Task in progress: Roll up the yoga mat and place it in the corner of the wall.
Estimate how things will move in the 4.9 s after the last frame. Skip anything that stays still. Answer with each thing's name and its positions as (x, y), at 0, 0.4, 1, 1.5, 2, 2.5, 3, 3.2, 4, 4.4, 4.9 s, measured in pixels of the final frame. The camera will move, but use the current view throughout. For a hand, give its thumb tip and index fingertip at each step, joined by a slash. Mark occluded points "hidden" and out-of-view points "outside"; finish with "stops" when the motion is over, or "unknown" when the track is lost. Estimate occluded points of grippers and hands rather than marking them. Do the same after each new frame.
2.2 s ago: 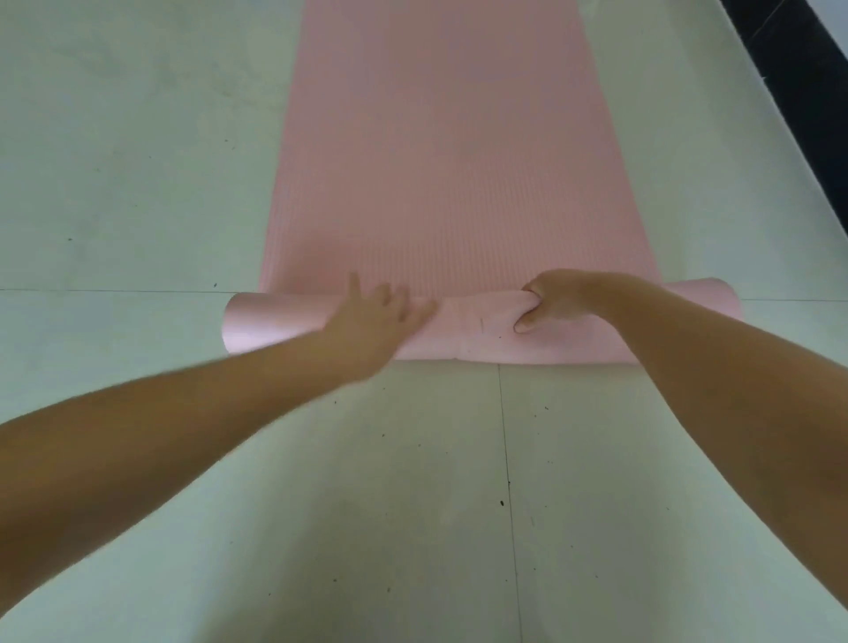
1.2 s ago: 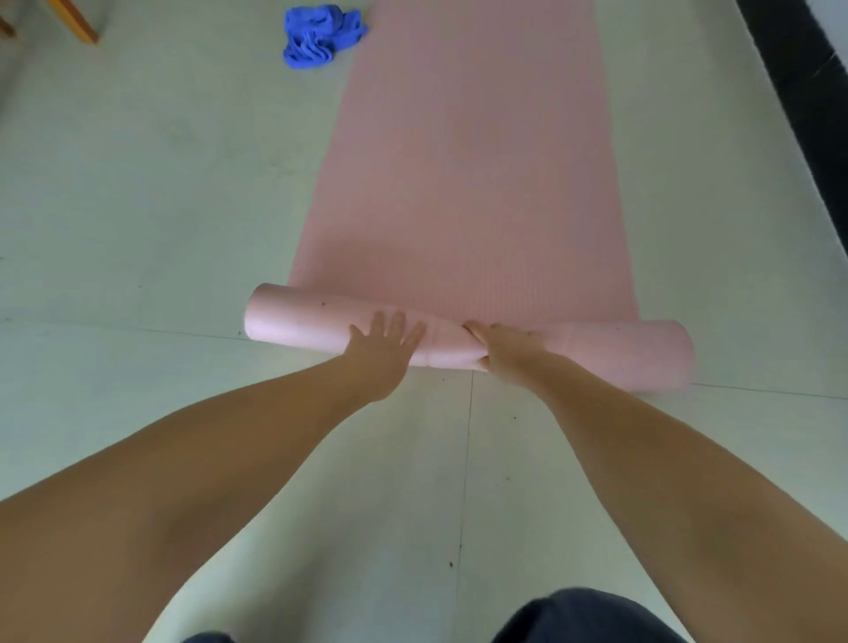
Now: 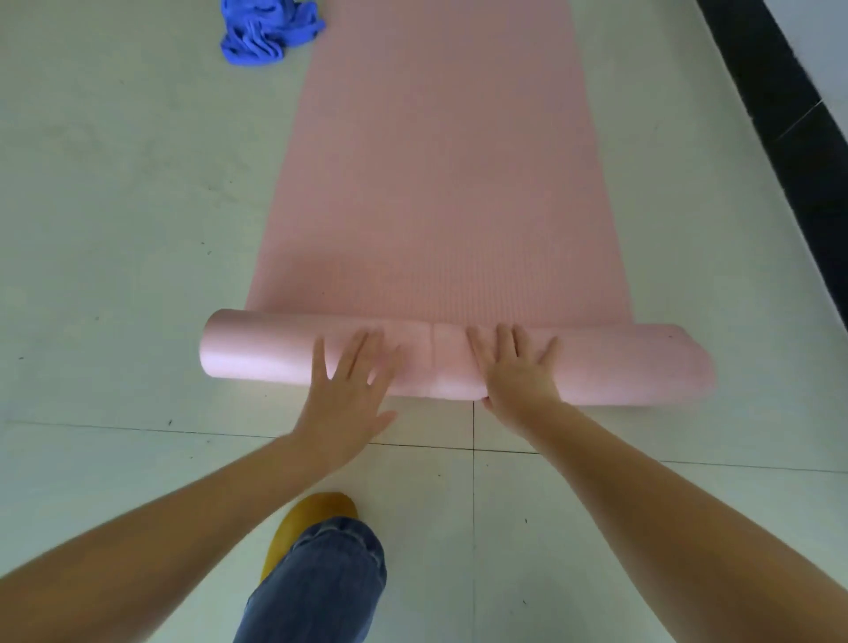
pink yoga mat: (444, 259) (444, 235) (437, 177) (433, 168) (438, 137) (439, 126) (444, 87) (446, 72) (473, 23) (465, 28) (468, 18)
left hand: (380, 421)/(389, 346) (395, 383)/(395, 296) (401, 259)/(432, 214) (400, 290)/(428, 221) (406, 240)/(428, 196) (397, 232)/(414, 171) (398, 159)/(428, 130) (418, 201)/(436, 140) (414, 101)/(434, 63) (417, 141)/(412, 72) (414, 97)/(430, 55)
right hand: (481, 385)/(473, 315) (482, 347)/(470, 283) (461, 278)/(457, 247) (458, 238)/(468, 206) (458, 249)/(456, 201) (458, 199)/(458, 166) (465, 196)/(462, 142) (462, 168)/(451, 139) (477, 136)/(465, 87) (473, 107)/(460, 85) (481, 75)/(478, 73)

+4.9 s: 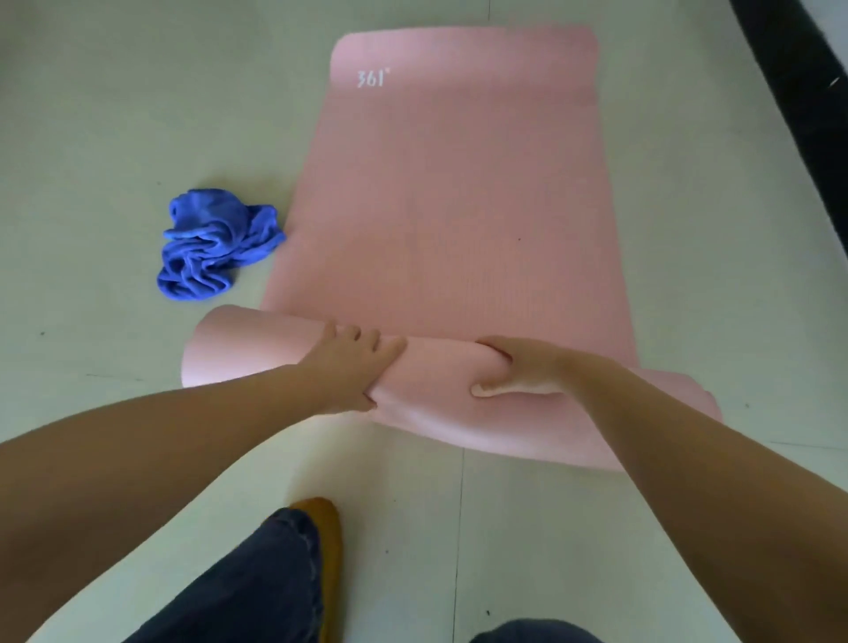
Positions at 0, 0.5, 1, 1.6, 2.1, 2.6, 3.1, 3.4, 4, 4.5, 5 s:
pink yoga mat: (453, 285) (443, 280) (442, 245) (430, 211) (435, 198) (431, 179) (432, 150) (441, 157) (444, 130) (444, 117) (451, 101)
left hand: (374, 403)/(400, 334) (380, 402)/(400, 314) (399, 379)/(409, 293) (403, 279)/(420, 209) (386, 295)/(410, 222) (387, 272)/(417, 213) (410, 198)/(424, 149) (407, 247)/(426, 177) (407, 187)/(432, 125) (408, 187)/(423, 118) (418, 155)/(419, 91)
right hand: (468, 389)/(471, 345) (488, 464)/(483, 360) (477, 346)/(475, 275) (476, 317)/(483, 239) (477, 282)/(485, 216) (463, 279)/(458, 205) (464, 221)/(457, 177) (462, 213)/(457, 165) (457, 207)/(462, 138) (462, 173)/(466, 110) (467, 133)/(464, 95)

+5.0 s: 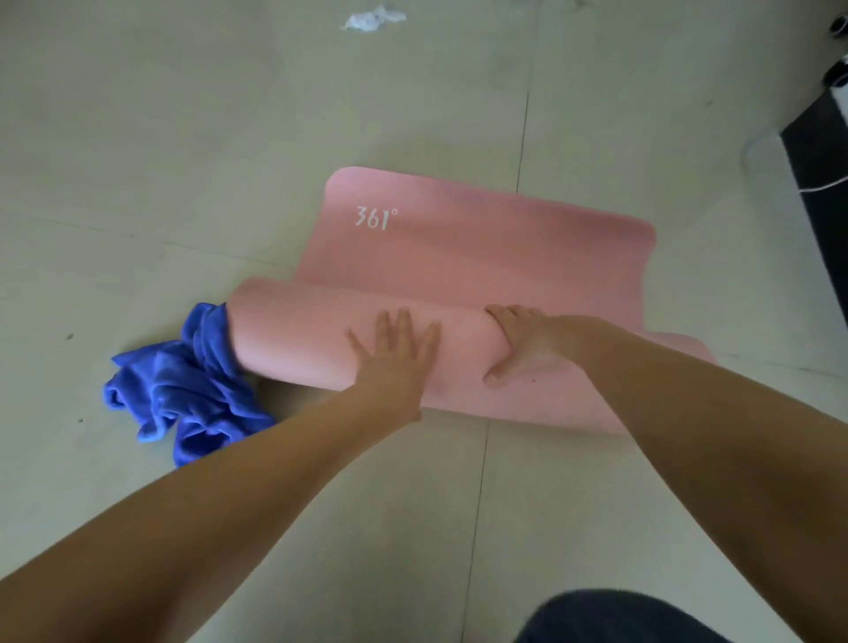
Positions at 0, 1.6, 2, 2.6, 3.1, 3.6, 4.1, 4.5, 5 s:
pink yoga mat: (470, 325) (469, 268) (455, 270) (469, 282) (483, 260) (484, 217) (480, 204) (418, 44) outside
blue towel: (189, 388) (189, 388) (229, 318) (177, 394) (181, 363) stops
left hand: (416, 394)/(430, 311) (385, 304)/(394, 230) (247, 309)/(225, 246) (216, 342)/(216, 338) (402, 318)/(414, 234) (356, 191)/(319, 146) (316, 180)/(316, 189) outside outside
right hand: (486, 380)/(487, 302) (482, 300)/(483, 242) (477, 303)/(484, 249) (487, 314)/(497, 250) (485, 272)/(491, 214) (456, 238)/(460, 173) (460, 212)/(470, 159) (473, 142)/(499, 89) outside

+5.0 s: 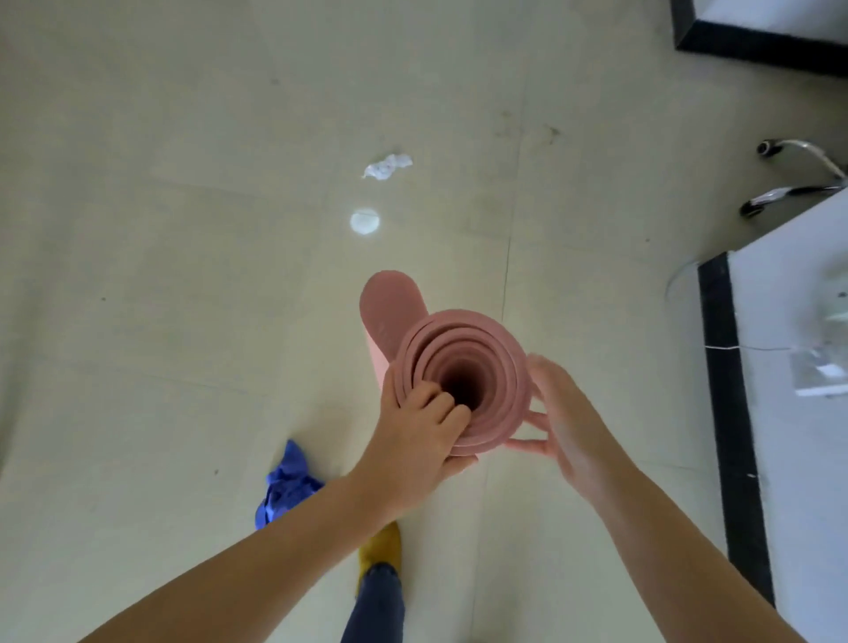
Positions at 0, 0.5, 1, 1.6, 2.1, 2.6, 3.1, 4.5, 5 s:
pink yoga mat: (457, 378) (455, 416) (464, 454) (452, 427) (479, 454) (428, 403) (443, 428) hidden hidden
left hand: (466, 456)/(457, 421) (429, 412)/(333, 378) (415, 306)/(438, 323) (381, 423)/(405, 394) (451, 403)/(461, 380) (408, 406)/(357, 329) (406, 399)/(405, 358) unknown
right hand: (517, 355)/(513, 353) (491, 412)/(515, 371) (498, 460)/(508, 402) (496, 435)/(501, 395) (493, 441)/(530, 358) (443, 381)/(455, 331) (477, 414)/(496, 387) unknown

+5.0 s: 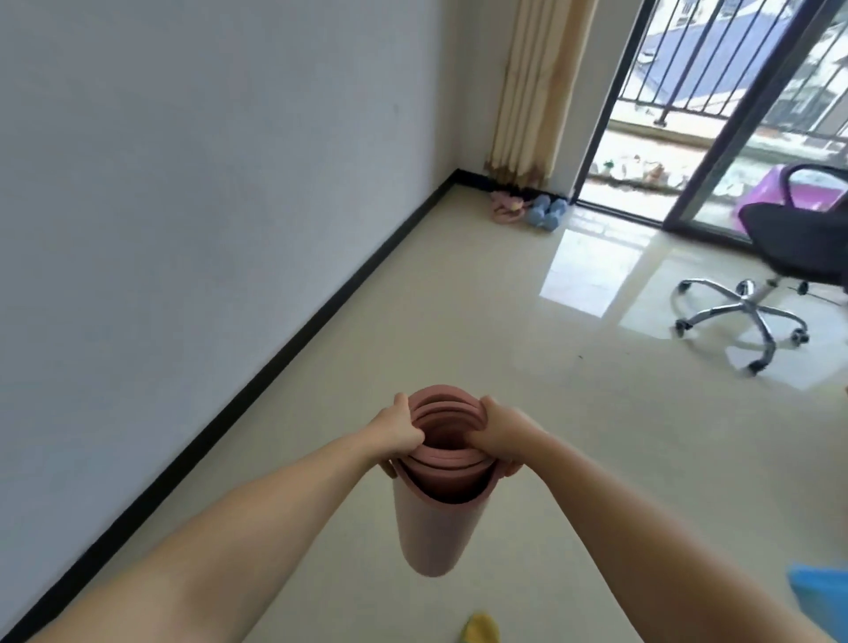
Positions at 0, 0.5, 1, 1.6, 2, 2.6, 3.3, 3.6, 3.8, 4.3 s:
pink yoga mat: (443, 471) (529, 325) (525, 203) (517, 130) (499, 98) (481, 88) (465, 106) (465, 102) (467, 92) (474, 70)
left hand: (413, 435)/(408, 414) (511, 293)/(504, 282) (514, 177)/(510, 174) (508, 113)/(502, 111) (492, 82)/(487, 83) (472, 82)/(469, 81) (465, 98)/(450, 107) (462, 91)/(449, 108) (461, 87)/(451, 96) (455, 60)/(445, 60)
right hand: (468, 434)/(475, 422) (550, 291)/(552, 286) (543, 178)/(545, 179) (525, 112)/(525, 112) (506, 83)/(509, 85) (485, 78)/(493, 89) (472, 97)/(476, 103) (474, 94)/(480, 100) (479, 81)/(482, 86) (472, 59)/(470, 67)

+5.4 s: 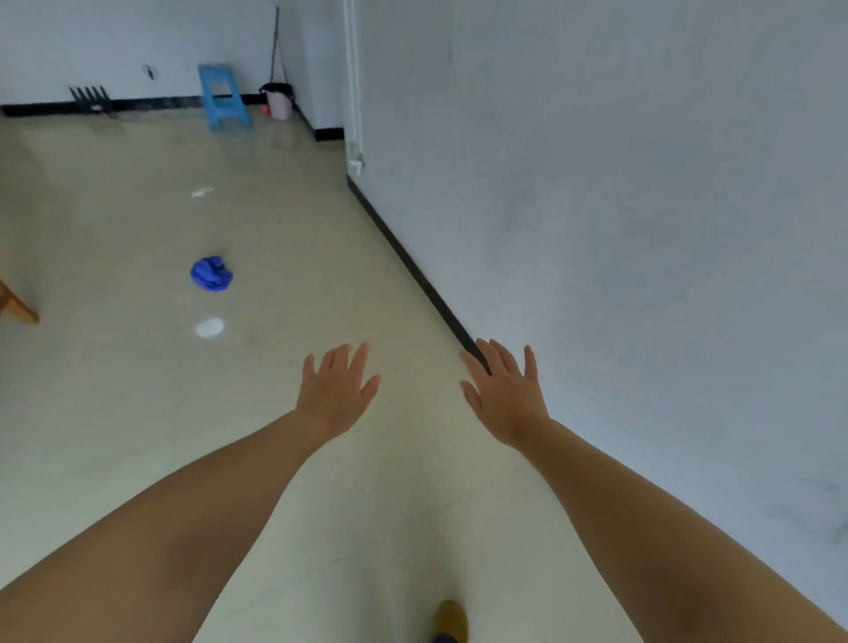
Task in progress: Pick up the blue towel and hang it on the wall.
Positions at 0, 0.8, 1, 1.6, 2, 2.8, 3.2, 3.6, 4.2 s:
blue towel: (211, 273) (211, 273) (211, 273) (211, 273) (211, 273) (211, 273) (211, 273) (216, 268) (177, 172)
left hand: (374, 373)/(363, 340) (228, 261)/(210, 246) (169, 233)/(152, 221) (138, 168)/(125, 160) (138, 160)/(128, 153) (167, 203)/(169, 203) (209, 257)/(206, 262) (210, 273)/(210, 276) (160, 175)/(162, 177)
right hand: (465, 378)/(464, 345) (317, 239)/(313, 226) (260, 213)/(258, 202) (211, 158)/(211, 152) (195, 150)/(194, 147) (192, 198)/(196, 199) (224, 256)/(228, 259) (227, 273)/(231, 277) (191, 164)/(183, 161)

